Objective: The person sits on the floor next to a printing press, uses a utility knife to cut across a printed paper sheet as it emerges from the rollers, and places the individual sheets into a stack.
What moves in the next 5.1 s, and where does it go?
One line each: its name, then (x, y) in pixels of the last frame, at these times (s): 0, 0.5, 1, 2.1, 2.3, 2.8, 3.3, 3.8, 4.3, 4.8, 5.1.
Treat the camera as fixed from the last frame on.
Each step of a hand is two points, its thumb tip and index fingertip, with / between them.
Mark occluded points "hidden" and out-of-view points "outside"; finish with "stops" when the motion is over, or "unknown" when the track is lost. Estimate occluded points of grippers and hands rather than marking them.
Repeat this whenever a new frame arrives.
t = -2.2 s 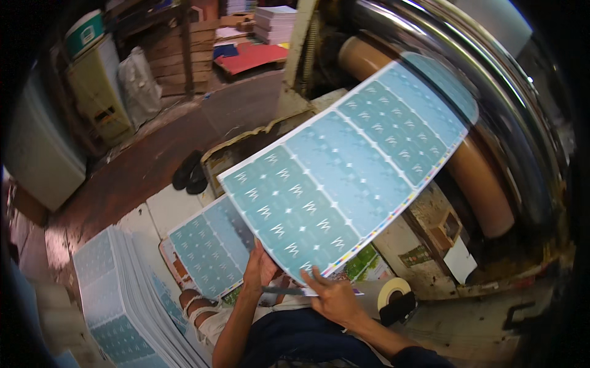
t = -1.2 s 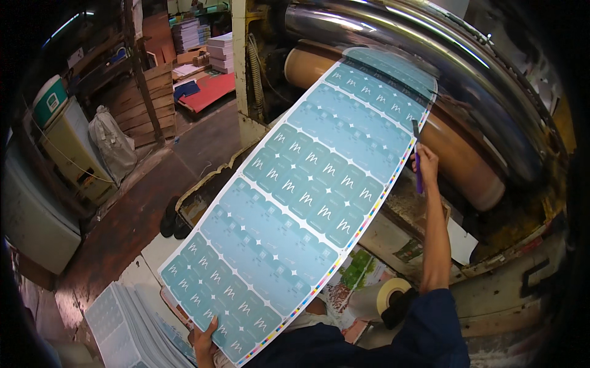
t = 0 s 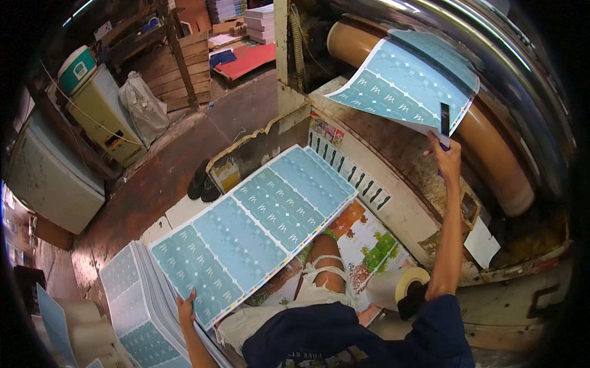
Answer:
utility knife with purple handle: (444, 129) (403, 209) (388, 230) (343, 278) (324, 287) (464, 157) (455, 135) (454, 117) (464, 120) (391, 211) (366, 230)
teal and blue printed sheet: (254, 225) (255, 238) (252, 237) (221, 262) (221, 262) hidden hidden hidden hidden hidden hidden
teal and blue printed sheet: (407, 87) (363, 133) (353, 156) (279, 229) (346, 276) (393, 149) (379, 151) (381, 149) (350, 168) (237, 244) (238, 245)
teal and blue printed sheet: hidden hidden hidden hidden hidden (441, 70) (430, 76) (430, 70) (441, 76) (374, 132) (350, 153)
left hand: (197, 289)/(190, 284) (216, 276)/(208, 270) (239, 296)/(209, 283) (255, 277)/(231, 265) (264, 254)/(273, 245) (255, 262)/(242, 252) (249, 273)/(235, 263) (256, 284)/(240, 275) (234, 285)/(218, 277) (205, 276)/(200, 269) (212, 276)/(198, 272)
right hand: (433, 134)/(432, 139) (388, 193)/(389, 199) (374, 222)/(375, 227) (324, 286)/(322, 277) (317, 293)/(310, 280) (463, 150)/(458, 148) (455, 127)/(453, 127) (459, 120)/(453, 107) (467, 127)/(462, 122) (383, 211)/(383, 201) (354, 232)/(356, 223)

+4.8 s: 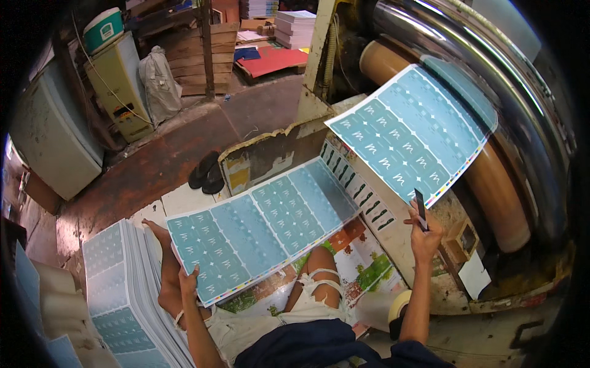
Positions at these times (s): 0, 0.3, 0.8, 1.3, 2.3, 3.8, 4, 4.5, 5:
utility knife with purple handle: (421, 212) (394, 230) (352, 258) (322, 283) (472, 168) (473, 158) (448, 170) (398, 248) (379, 268)
teal and blue printed sheet: (263, 225) (256, 230) (241, 235) (237, 210) (237, 210) hidden hidden hidden hidden
teal and blue printed sheet: (413, 133) (382, 154) (353, 175) (373, 150) (352, 179) (267, 224) (260, 222) (266, 228) (260, 232)
teal and blue printed sheet: hidden hidden hidden hidden (446, 92) (437, 107) (418, 116) (389, 163) (371, 177)
left hand: (199, 268)/(194, 260) (205, 269)/(189, 263) (210, 293)/(201, 268) (258, 266)/(239, 249) (242, 259)/(234, 248) (185, 283)/(175, 274) (196, 269)/(188, 261) (213, 273)/(197, 260) (222, 295)/(203, 273)
right hand: (413, 212)/(414, 201) (383, 230)/(384, 223) (343, 259)/(346, 248) (332, 285)/(327, 263) (476, 158)/(471, 158) (463, 165)/(458, 152) (441, 178)/(436, 164) (390, 230)/(388, 225) (356, 265)/(357, 255)

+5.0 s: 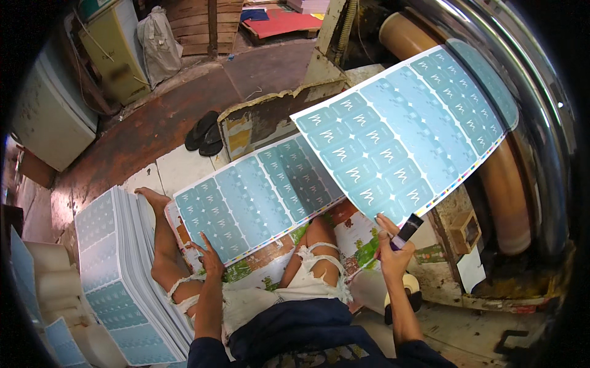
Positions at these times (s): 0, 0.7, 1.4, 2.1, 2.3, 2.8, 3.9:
utility knife with purple handle: (402, 236) (349, 255) (494, 145) (473, 162) (445, 151) (479, 144) (423, 191)
teal and blue printed sheet: (263, 193) (244, 184) (244, 184) hidden hidden hidden hidden
teal and blue printed sheet: (401, 138) (398, 132) (375, 139) (313, 162) (282, 169) (282, 181) (261, 188)
teal and blue printed sheet: hidden hidden (474, 77) (453, 92) (441, 88) (452, 96) (407, 115)
left hand: (217, 260)/(198, 236) (320, 193)/(318, 185) (283, 209)/(273, 198) (208, 237)/(199, 225) (180, 248)/(170, 235) (172, 264)/(163, 254) (195, 228)/(185, 220)
right hand: (378, 231)/(379, 220) (342, 261)/(337, 236) (497, 138)/(494, 136) (462, 158)/(466, 159) (455, 162)/(463, 141) (477, 149)/(479, 140) (399, 185)/(398, 186)

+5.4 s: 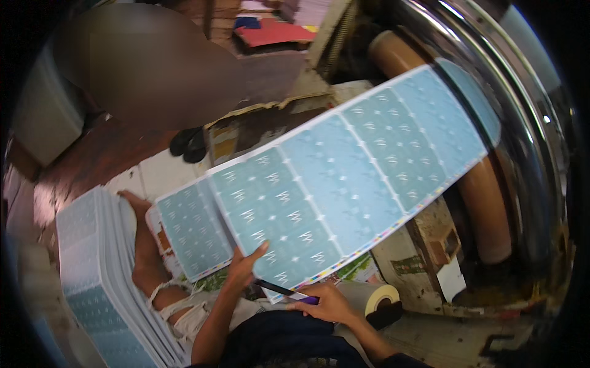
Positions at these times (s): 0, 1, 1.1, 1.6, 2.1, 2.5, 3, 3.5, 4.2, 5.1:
utility knife with purple handle: (289, 293) (437, 183) (459, 178) (473, 153) (452, 177) (397, 221) (331, 269) (284, 277) (256, 289) (459, 178)
teal and blue printed sheet: (346, 175) (292, 191) (291, 189) (265, 206) (231, 202) (236, 210) (228, 210) (215, 219) (215, 219) hidden
teal and blue printed sheet: hidden (429, 107) (434, 105) (430, 100) (420, 103) (394, 131) (364, 164) (402, 166) (354, 173) (348, 175)
left hand: (265, 245)/(261, 235) (182, 271)/(177, 261) (177, 270)/(172, 260) (153, 288)/(143, 276) (158, 251)/(152, 242) (172, 248)/(163, 239) (189, 273)/(173, 248) (225, 244)/(213, 228) (233, 240)/(225, 224) (217, 271)/(204, 255)
right hand: (296, 301)/(289, 284) (438, 179)/(438, 178) (449, 177)/(454, 171) (473, 156)/(471, 142) (452, 180)/(452, 158) (405, 225)/(400, 201) (353, 276)/(347, 252) (312, 281)/(311, 253) (273, 304)/(270, 291) (464, 170)/(459, 168)

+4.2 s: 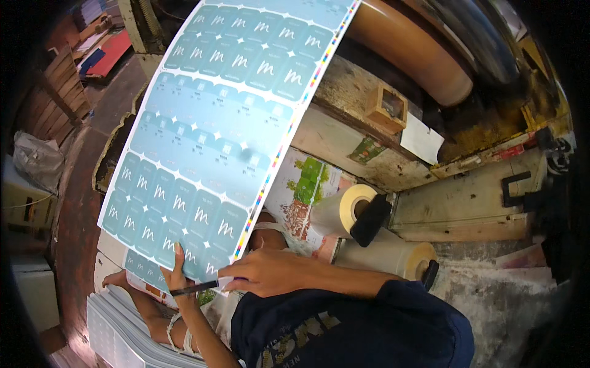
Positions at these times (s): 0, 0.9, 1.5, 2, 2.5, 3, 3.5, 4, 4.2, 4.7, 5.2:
utility knife with purple handle: (210, 285) (365, 47) (361, 35) (347, 52) (297, 120) (263, 200) (261, 242) (267, 266) (259, 272) (258, 211) (348, 80)
teal and blue printed sheet: (221, 115) (224, 119) (221, 160) (173, 218) (176, 208) (174, 213) (114, 284) (114, 284) (114, 284) (114, 284) hidden
teal and blue printed sheet: hidden hidden (313, 1) (276, 10) (262, 37) (228, 77) (196, 104) (148, 122) (138, 93) hidden (60, 325)
left hand: (178, 249)/(167, 239) (185, 285)/(171, 277) (179, 312)/(166, 310) (160, 331)/(154, 332) (162, 278)/(156, 275) (187, 292)/(171, 283) (151, 263)/(125, 258) (174, 323)/(117, 302) (159, 275)/(137, 272) (185, 277)/(176, 270) (177, 315)/(168, 307)
right hand: (234, 289)/(226, 277) (364, 36)/(359, 38) (375, 42)/(363, 26) (350, 51)/(334, 33) (320, 109)/(294, 91) (287, 191)/(259, 179) (267, 237)/(247, 225) (262, 266)/(242, 258) (263, 274)/(239, 265) (275, 210)/(257, 201) (351, 70)/(345, 72)

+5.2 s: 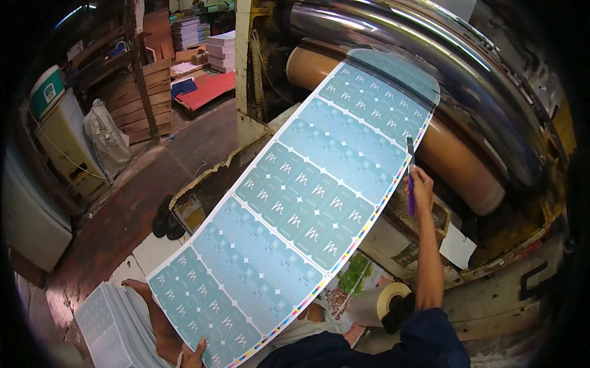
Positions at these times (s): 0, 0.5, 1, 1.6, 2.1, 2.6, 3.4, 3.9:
utility knife with purple handle: (411, 175) (408, 163) (430, 135) (383, 222) (358, 261) (336, 290) (414, 152) (428, 148)
teal and blue printed sheet: (275, 228) (291, 215) (274, 228) (236, 266) (238, 259) (231, 247) stops
teal and blue printed sheet: (376, 99) (377, 102) (379, 93) (349, 146) (348, 164) (345, 166) (329, 161) (298, 209)
left hand: (204, 340)/(194, 330) (197, 353)/(187, 345) (187, 367)/(172, 367) (200, 320)/(194, 315) (226, 325)/(191, 313) (230, 308)/(210, 298) (283, 277)/(272, 269) (231, 331)/(223, 319)
right hand: (415, 166)/(410, 168) (421, 164)/(414, 146) (430, 141)/(424, 123) (392, 212)/(383, 197) (370, 261)/(356, 242) (349, 284)/(337, 266) (416, 154)/(410, 153) (428, 138)/(423, 139)

